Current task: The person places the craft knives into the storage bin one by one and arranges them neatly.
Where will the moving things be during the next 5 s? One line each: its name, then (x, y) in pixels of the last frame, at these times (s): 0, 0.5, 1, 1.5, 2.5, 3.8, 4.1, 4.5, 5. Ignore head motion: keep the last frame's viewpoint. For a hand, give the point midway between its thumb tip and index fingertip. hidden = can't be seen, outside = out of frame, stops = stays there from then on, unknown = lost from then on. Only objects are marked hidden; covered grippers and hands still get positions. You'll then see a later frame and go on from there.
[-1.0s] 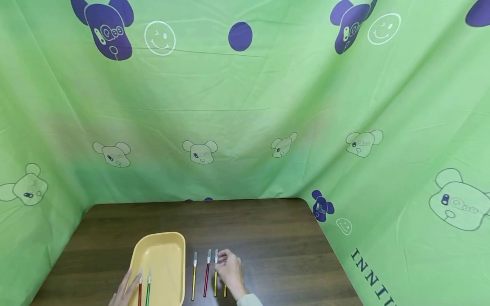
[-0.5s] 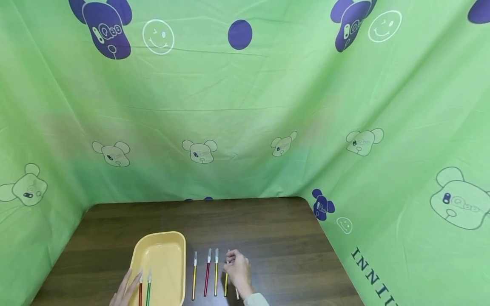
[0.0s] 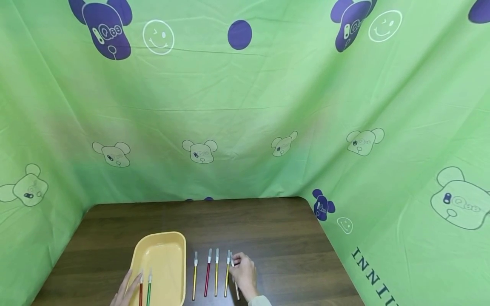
silver craft knife: (235, 277) (235, 277) (238, 276) (237, 274) (236, 270) (213, 269) (208, 269) (199, 271) (190, 272)
right hand: (245, 264) (248, 266) (249, 266) (249, 265) (249, 261) (227, 261) (222, 260) (214, 262) (205, 262)

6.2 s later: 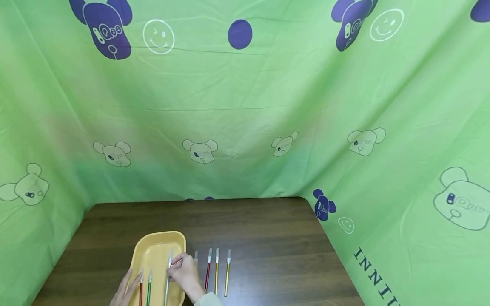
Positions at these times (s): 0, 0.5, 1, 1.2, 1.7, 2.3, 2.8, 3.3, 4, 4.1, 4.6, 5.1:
silver craft knife: (168, 277) (162, 282) (159, 284) (158, 285) (156, 288) stops
right hand: (183, 268) (177, 273) (174, 278) (173, 279) (171, 282) (171, 283) (172, 283) (174, 282) (174, 275) (174, 274) (178, 271) (189, 266)

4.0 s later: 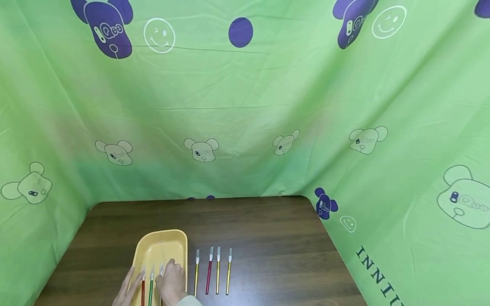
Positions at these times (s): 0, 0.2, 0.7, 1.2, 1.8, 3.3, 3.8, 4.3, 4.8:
right hand: (176, 273) (176, 273) (180, 269) (190, 264) (208, 260) (234, 265) (239, 264) (243, 261) (245, 260)

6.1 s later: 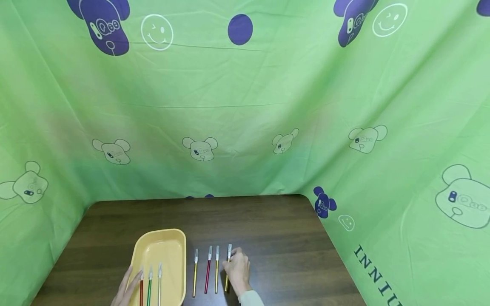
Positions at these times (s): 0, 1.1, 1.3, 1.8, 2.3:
gold craft knife: (228, 268) (205, 272) (199, 272) (192, 270) (184, 271)
right hand: (241, 258) (218, 261) (213, 262) (206, 260) (198, 261)

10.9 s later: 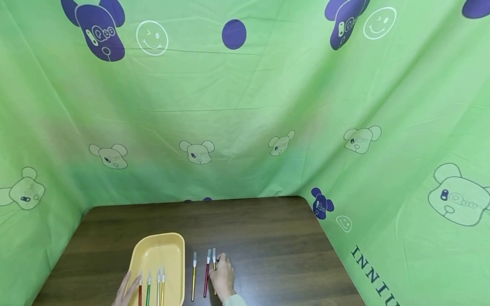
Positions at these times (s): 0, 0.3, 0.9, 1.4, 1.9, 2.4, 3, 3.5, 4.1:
gold craft knife: (215, 272) (215, 273) (215, 272) (215, 267) (213, 266) (208, 265) (202, 264) (195, 265) (187, 266)
right hand: (228, 265) (228, 265) (226, 271) (227, 262) (225, 261) (222, 259) (216, 257) (208, 260) (201, 261)

